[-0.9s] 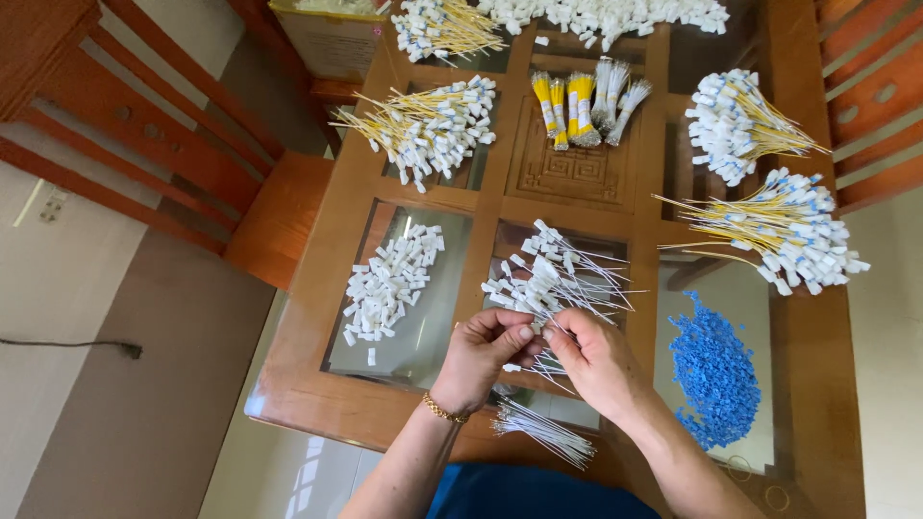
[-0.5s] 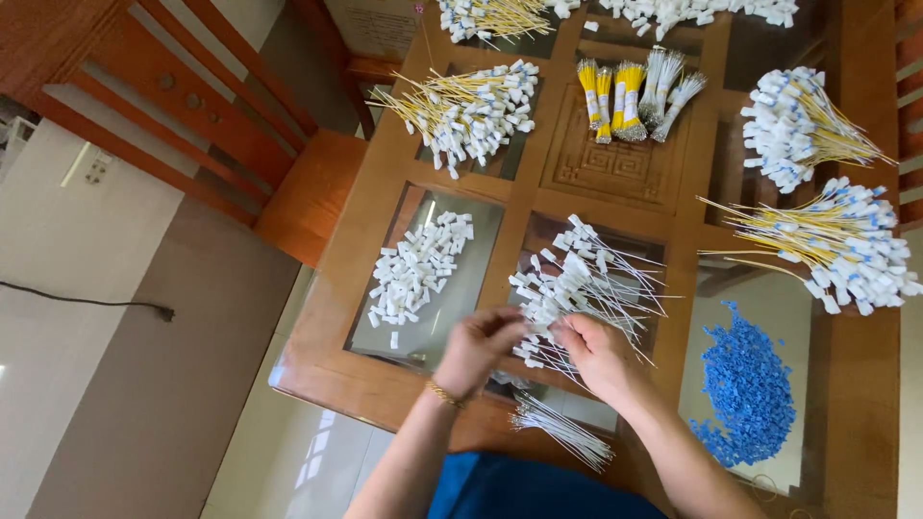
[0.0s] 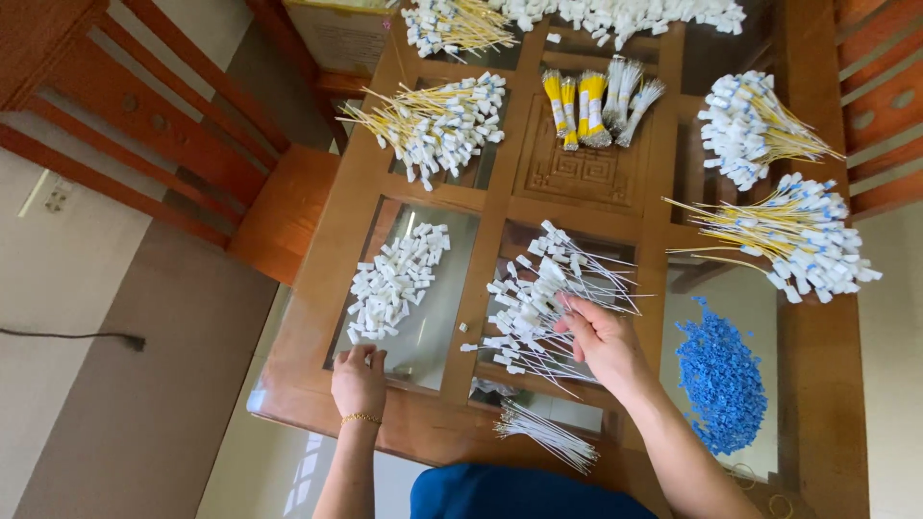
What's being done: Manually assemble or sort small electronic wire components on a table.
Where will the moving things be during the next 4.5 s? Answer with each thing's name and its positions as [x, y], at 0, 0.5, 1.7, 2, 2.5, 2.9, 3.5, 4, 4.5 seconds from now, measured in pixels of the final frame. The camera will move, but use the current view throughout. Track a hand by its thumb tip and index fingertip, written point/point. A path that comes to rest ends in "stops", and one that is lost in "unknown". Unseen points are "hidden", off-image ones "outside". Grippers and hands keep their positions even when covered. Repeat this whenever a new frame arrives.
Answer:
small white plastic connector: [368, 358] [530, 320] [545, 328] hidden hidden hidden hidden hidden hidden
small white plastic connector: hidden hidden hidden hidden hidden [459, 286] [548, 315] [562, 326] [542, 330]
thin white wire: [567, 306] [564, 322] [564, 332] hidden hidden hidden hidden hidden hidden
thin white wire: hidden hidden hidden hidden hidden [580, 310] [601, 329] [600, 341] [569, 348]
left hand: [385, 353]/[374, 352] [528, 319]/[534, 304] [532, 326]/[535, 316] [483, 315]/[468, 296] [365, 340]/[354, 326] [457, 303]/[454, 285] [537, 316]/[551, 303] [542, 312]/[558, 312] [523, 315]/[533, 317]
right hand: [565, 318]/[558, 302] [562, 327]/[557, 321] [563, 339]/[563, 336] [555, 324]/[548, 324] [576, 323]/[576, 317] [573, 318]/[569, 309] [594, 340]/[590, 332] [589, 344]/[586, 338] [561, 357]/[560, 352]

